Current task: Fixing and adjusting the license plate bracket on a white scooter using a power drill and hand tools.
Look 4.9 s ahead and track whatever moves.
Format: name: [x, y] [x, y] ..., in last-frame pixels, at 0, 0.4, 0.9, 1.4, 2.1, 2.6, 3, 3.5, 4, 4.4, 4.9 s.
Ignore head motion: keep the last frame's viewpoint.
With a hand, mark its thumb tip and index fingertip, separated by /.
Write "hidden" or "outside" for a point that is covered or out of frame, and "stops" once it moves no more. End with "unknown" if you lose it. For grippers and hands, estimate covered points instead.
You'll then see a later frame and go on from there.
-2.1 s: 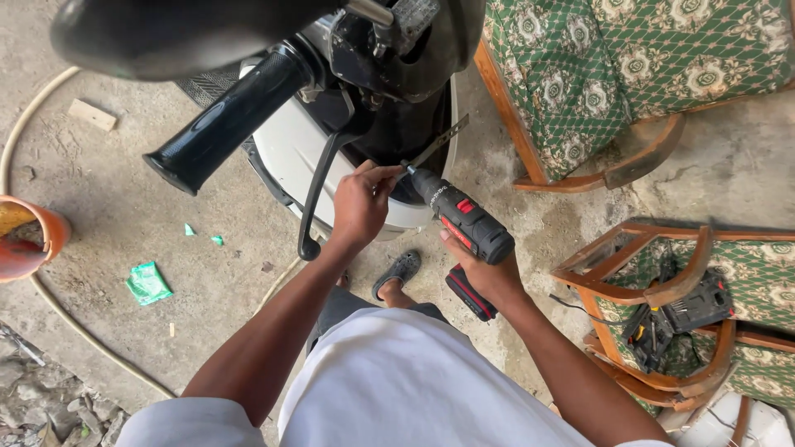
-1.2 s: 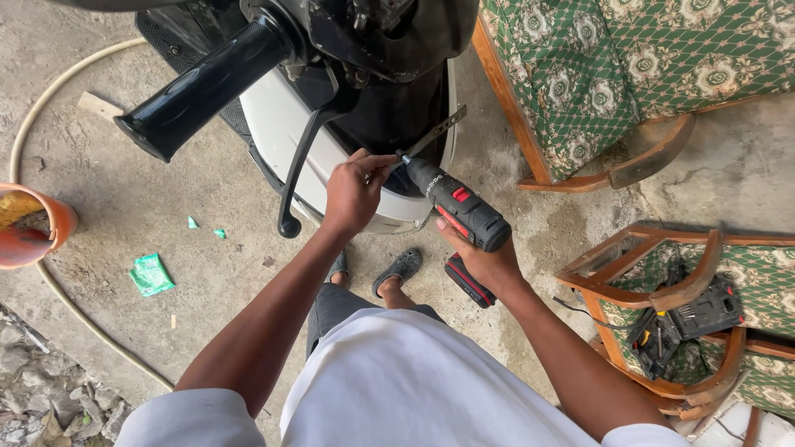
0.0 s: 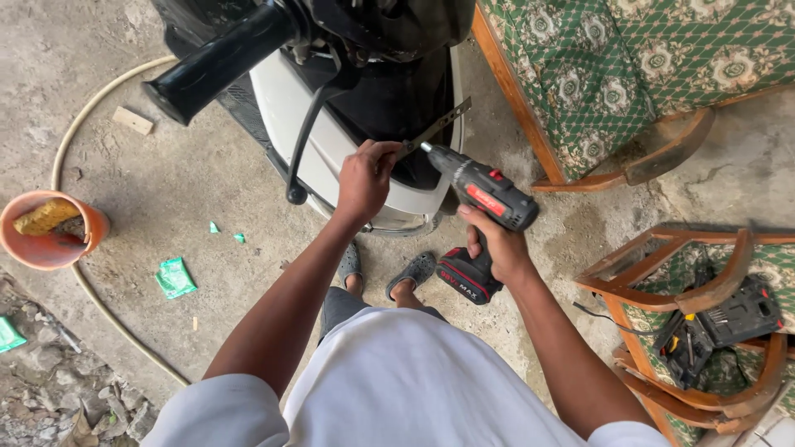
black and red cordless drill: [484, 199] [475, 194] [473, 199] [464, 196] [470, 187] [472, 198] [471, 195] [476, 195] [466, 207] [460, 212] [457, 211]
left hand: [394, 155]/[400, 144] [392, 156]/[397, 144] [393, 156]/[399, 146] [389, 154]/[392, 143] [386, 158]/[391, 148] [385, 163]/[392, 154] [381, 160]/[389, 150] [385, 161]/[393, 149] [382, 162]/[393, 150] [379, 171]/[389, 157] [387, 174]/[393, 163]
right hand: [464, 210]/[469, 218] [451, 208]/[454, 214] [449, 208]/[444, 218] [438, 205]/[433, 218] [441, 199]/[441, 215] [448, 216]/[455, 225] [448, 214]/[456, 223] [455, 209]/[447, 220] [440, 221]/[444, 228] [437, 228]/[448, 242] [446, 226]/[447, 222]

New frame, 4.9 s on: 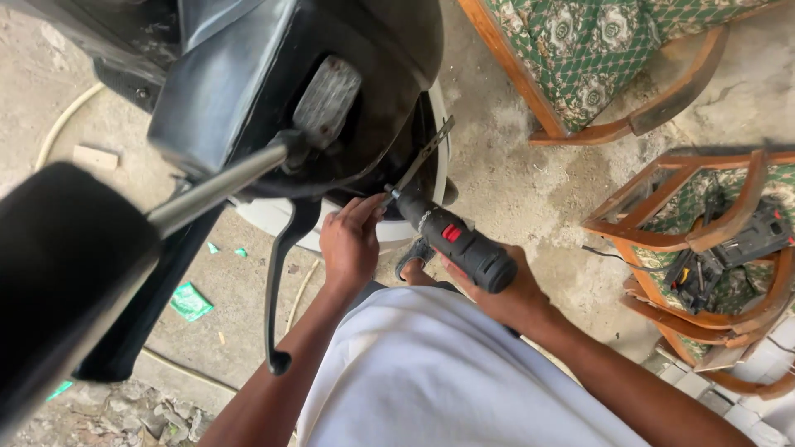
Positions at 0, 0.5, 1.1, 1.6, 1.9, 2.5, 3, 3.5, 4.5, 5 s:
black and red cordless drill: [457, 245] [452, 224] [408, 175] [422, 202] [389, 183] [372, 141] [391, 141] [385, 144] [384, 149] [385, 152]
left hand: [378, 213]/[383, 199] [377, 191]/[381, 178] [327, 144]/[332, 134] [311, 137]/[302, 126] [283, 146]/[276, 141] [281, 149]/[274, 146] [292, 149]/[286, 145] [297, 150]/[290, 146] stops
right hand: [445, 264]/[448, 256] [440, 242]/[441, 235] [388, 199]/[391, 184] [400, 215]/[395, 217] [369, 200]/[368, 202] [352, 158]/[359, 171] [371, 157]/[372, 174] [362, 169]/[372, 176] [368, 174]/[383, 176] [372, 178]/[384, 168]

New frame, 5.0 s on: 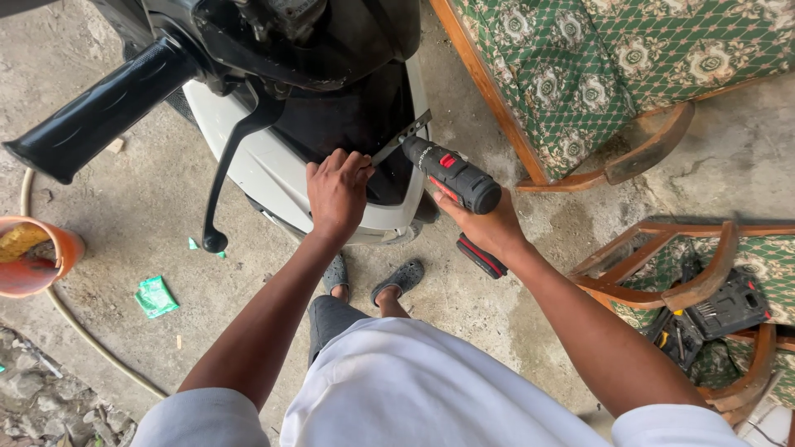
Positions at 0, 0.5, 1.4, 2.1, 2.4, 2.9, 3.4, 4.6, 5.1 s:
black and red cordless drill: [452, 176] [443, 173] [463, 168] [466, 171] [463, 170] [467, 170] [467, 170] [478, 175] [477, 165]
left hand: [369, 166]/[366, 164] [364, 165]/[359, 163] [394, 139]/[390, 128] [393, 148]/[392, 132] [392, 148]/[392, 133] [394, 149]/[393, 134] [391, 149]/[390, 134] [389, 149]/[388, 137] [394, 181]/[402, 167]
right hand: [439, 199]/[448, 191] [430, 195]/[439, 191] [440, 185]/[448, 190] [444, 189]/[449, 192] [444, 189]/[451, 195] [447, 189]/[456, 197] [446, 187]/[455, 200] [459, 188]/[463, 191] [460, 175]/[450, 181]

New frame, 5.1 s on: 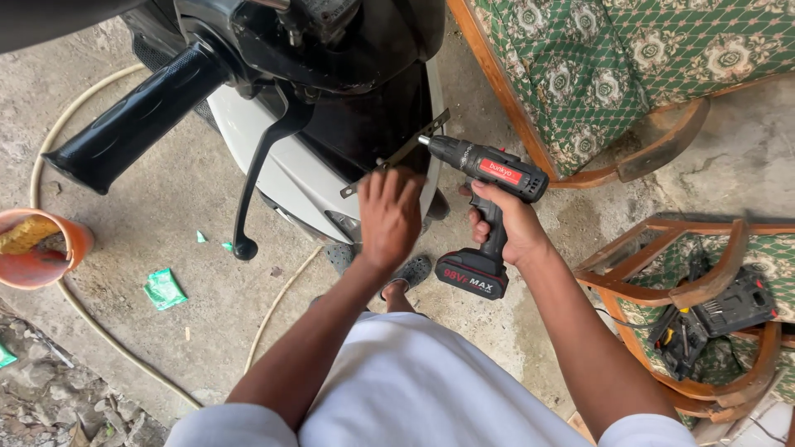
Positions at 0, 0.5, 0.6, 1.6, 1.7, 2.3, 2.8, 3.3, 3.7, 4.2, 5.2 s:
black and red cordless drill: [494, 176] [486, 180] [485, 180] [476, 191] [476, 196] [469, 185] [461, 142] [524, 166] [599, 220] [710, 361] outside
left hand: [410, 191]/[418, 177] [436, 160]/[452, 165] [430, 158]/[445, 166] [412, 166]/[431, 149] [411, 167]/[430, 149] [402, 164]/[437, 164] [411, 129]/[441, 129] [456, 115]/[475, 125] [596, 187]/[609, 220] [714, 329]/[691, 351] outside
right hand: [477, 186]/[466, 192] [463, 189]/[460, 201] [461, 190]/[460, 203] [458, 212]/[468, 224] [458, 213]/[468, 224] [453, 207]/[458, 202] [443, 163]/[449, 168] [503, 174]/[492, 176] [574, 216]/[561, 212] [693, 356]/[674, 347] outside

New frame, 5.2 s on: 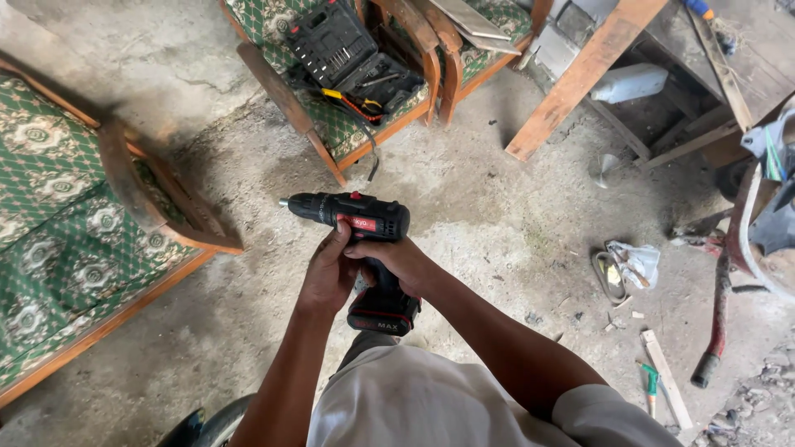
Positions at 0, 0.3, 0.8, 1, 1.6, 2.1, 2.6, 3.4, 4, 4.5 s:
black and red cordless drill: [359, 222] [339, 181] [280, 120] [280, 110] [343, 111] [354, 103] [375, 104] [373, 97] [356, 65] [356, 65]
yellow-handled long-nose pliers: [369, 104] [369, 104] [369, 104] [368, 113] [365, 138] [364, 146] [414, 80] [415, 58] [391, 71] [377, 77]
left hand: [337, 224]/[363, 223] [319, 184]/[349, 183] [260, 118]/[285, 109] [266, 105]/[287, 100] [335, 110]/[338, 114] [349, 101]/[351, 111] [376, 98]/[375, 112] [381, 96]/[374, 106] [373, 70]/[377, 80] [362, 64]/[368, 67]
right hand: [351, 250]/[349, 246] [335, 205]/[332, 192] [324, 145]/[318, 137] [369, 76]/[369, 72] [368, 144]/[369, 132] [373, 149]/[370, 135] [412, 71]/[413, 83] [420, 40]/[412, 51] [393, 44]/[383, 61] [379, 49]/[370, 67]

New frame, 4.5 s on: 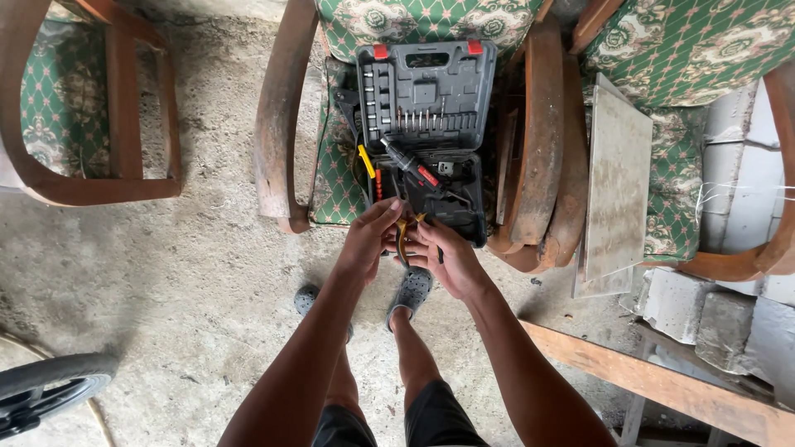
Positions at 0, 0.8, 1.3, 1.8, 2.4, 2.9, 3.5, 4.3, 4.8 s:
yellow-handled long-nose pliers: [409, 223] [355, 207] [345, 191] [342, 189] [347, 187] [349, 187] [357, 191] [376, 215] [384, 216]
left hand: [394, 203]/[406, 204] [347, 189]/[358, 186] [339, 183]/[350, 180] [337, 183]/[348, 180] [344, 182]/[354, 179] [345, 181]/[357, 178] [353, 183]/[364, 182] [374, 202]/[383, 201] [380, 205]/[389, 206]
right hand: [426, 219]/[401, 217] [396, 159]/[396, 164] [382, 98]/[393, 85] [374, 85]/[397, 75] [374, 76]/[396, 64] [376, 80]/[394, 71] [391, 64]/[394, 70] [386, 62]/[390, 68] [399, 62]/[405, 65]

